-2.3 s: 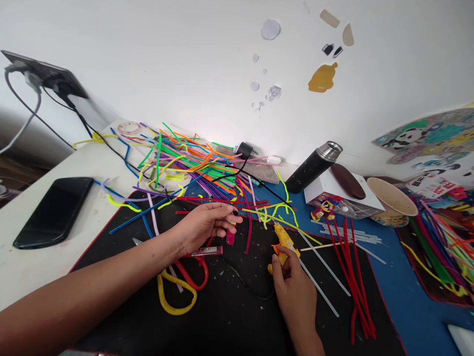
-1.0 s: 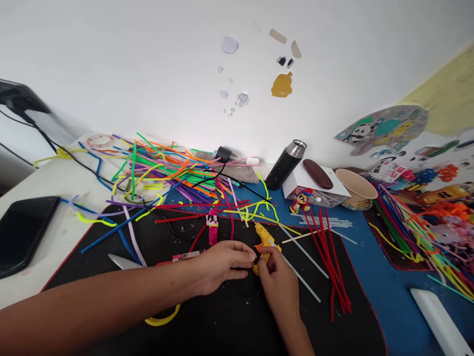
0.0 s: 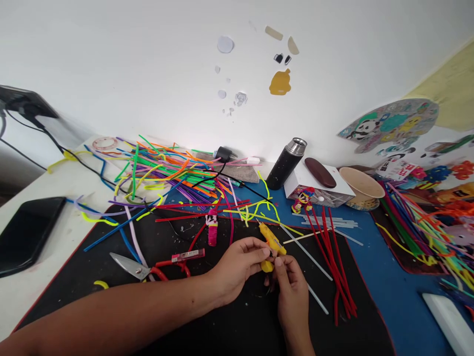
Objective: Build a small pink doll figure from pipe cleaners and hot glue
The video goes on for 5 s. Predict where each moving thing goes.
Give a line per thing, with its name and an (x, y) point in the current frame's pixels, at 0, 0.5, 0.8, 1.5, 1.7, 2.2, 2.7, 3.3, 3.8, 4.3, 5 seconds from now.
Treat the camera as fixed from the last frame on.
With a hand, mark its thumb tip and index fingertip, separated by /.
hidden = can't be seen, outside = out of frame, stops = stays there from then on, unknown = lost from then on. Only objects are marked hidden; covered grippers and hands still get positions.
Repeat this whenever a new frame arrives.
yellow hot glue gun: (271, 242) (263, 237) (275, 247) (264, 234) (268, 238) (251, 241) (242, 242) stops
left hand: (276, 250)/(269, 252) (268, 241)/(260, 245) (285, 262)/(275, 267) (236, 272)/(235, 281) (201, 220)/(199, 225) (213, 210)/(211, 215) stops
right hand: (277, 256)/(274, 267) (283, 251)/(262, 254) (287, 246)/(263, 252) (260, 242)/(249, 242) (264, 244)/(251, 239) (243, 241)/(238, 254) (234, 242)/(232, 266) (229, 244)/(227, 265) (229, 244)/(225, 257) (229, 244)/(224, 259) (229, 244)/(226, 261)

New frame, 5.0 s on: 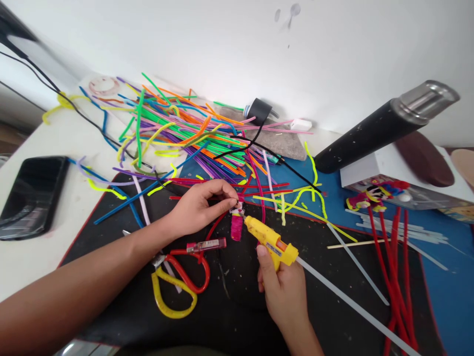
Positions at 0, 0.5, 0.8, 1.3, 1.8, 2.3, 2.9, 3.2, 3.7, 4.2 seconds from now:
yellow hot glue gun: (272, 243) (273, 243) (273, 243) (273, 244) (273, 244) (273, 244) (274, 244) (275, 244) (324, 248) (312, 235)
right hand: (259, 247)/(251, 259) (260, 248)/(250, 254) (260, 247)/(252, 259) (260, 246)/(252, 264) (261, 248)/(254, 266) (260, 248)/(252, 262) (261, 247)/(254, 268) (262, 246)/(257, 269) (326, 251)/(297, 241) (322, 246)/(313, 256)

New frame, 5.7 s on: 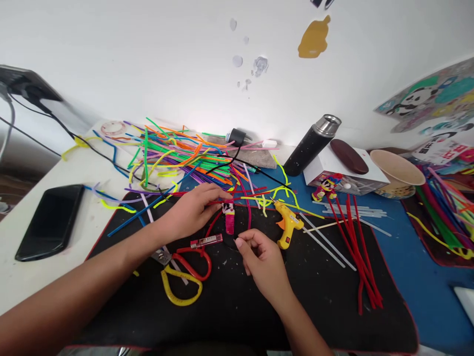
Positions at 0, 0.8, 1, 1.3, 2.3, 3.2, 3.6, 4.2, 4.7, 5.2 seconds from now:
pink pipe cleaner doll: (229, 218) (229, 219) (229, 221) (229, 222) (230, 226) stops
tiny black pipe cleaner piece: (236, 237) (233, 230) (233, 224) (230, 221) hidden hidden hidden hidden hidden hidden
left hand: (222, 204)/(232, 202) (219, 210)/(234, 210) (218, 212)/(233, 212) (217, 212)/(232, 213) (221, 212)/(233, 215) (220, 211)/(233, 216) stops
right hand: (237, 238)/(237, 245) (234, 231)/(236, 239) (233, 223)/(237, 233) (230, 221)/(235, 230) stops

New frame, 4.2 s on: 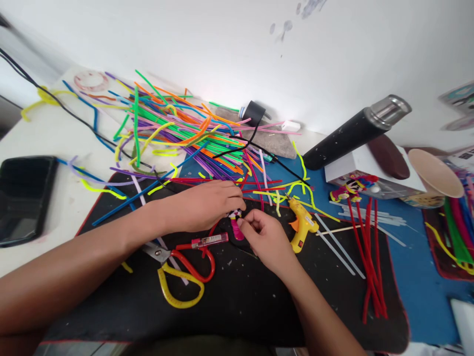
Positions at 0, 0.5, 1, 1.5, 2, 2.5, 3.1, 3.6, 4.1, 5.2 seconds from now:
pink pipe cleaner doll: (236, 222) (236, 223) (237, 224) (236, 223) (237, 225) (236, 224) (237, 224) (237, 223) (238, 221) (258, 198)
left hand: (228, 209)/(240, 216) (228, 210)/(240, 216) (229, 211)/(241, 219) (230, 211)/(242, 218) (229, 211)/(243, 218) (229, 211)/(242, 219) (229, 208)/(247, 217) (228, 208)/(251, 214) (223, 207)/(253, 211) (258, 222)/(253, 210)
right hand: (238, 221)/(244, 232) (241, 216)/(249, 230) (239, 218)/(247, 230) (241, 216)/(247, 229) (240, 222)/(247, 231) (239, 222)/(245, 230) (240, 222)/(246, 229) (249, 212)/(251, 222) (252, 208)/(245, 210) (271, 193)/(268, 208)

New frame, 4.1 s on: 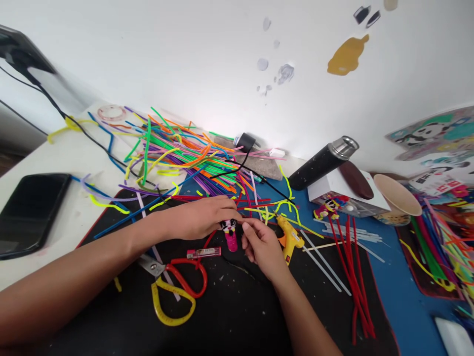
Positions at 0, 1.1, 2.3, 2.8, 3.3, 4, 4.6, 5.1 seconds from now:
pink pipe cleaner doll: (230, 234) (247, 212) (245, 223) (246, 225) stops
left hand: (218, 222)/(244, 224) (247, 232)/(244, 223) (254, 226)/(247, 234) (257, 227)/(248, 235) (259, 229)/(249, 236) (259, 231)/(249, 239) (258, 229)/(249, 240) (255, 228)/(248, 239)
right hand: (243, 222)/(238, 225) (258, 208)/(257, 222) (263, 196)/(244, 203) (263, 198)/(244, 206) (266, 202)/(245, 209) stops

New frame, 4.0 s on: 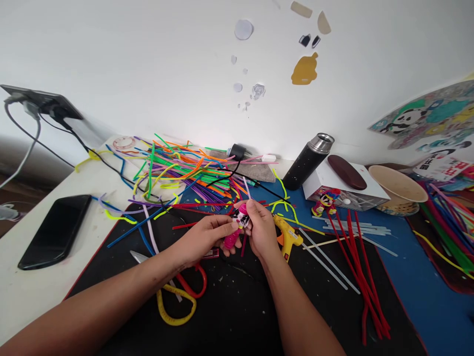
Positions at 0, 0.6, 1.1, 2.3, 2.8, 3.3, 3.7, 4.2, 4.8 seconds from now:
left hand: (243, 224)/(240, 235) (243, 223)/(241, 236) (241, 222)/(239, 235) (242, 229)/(236, 239) (243, 228)/(238, 236) (244, 227)/(239, 237) (244, 228)/(237, 238) (244, 228)/(239, 239) (243, 237)/(240, 241)

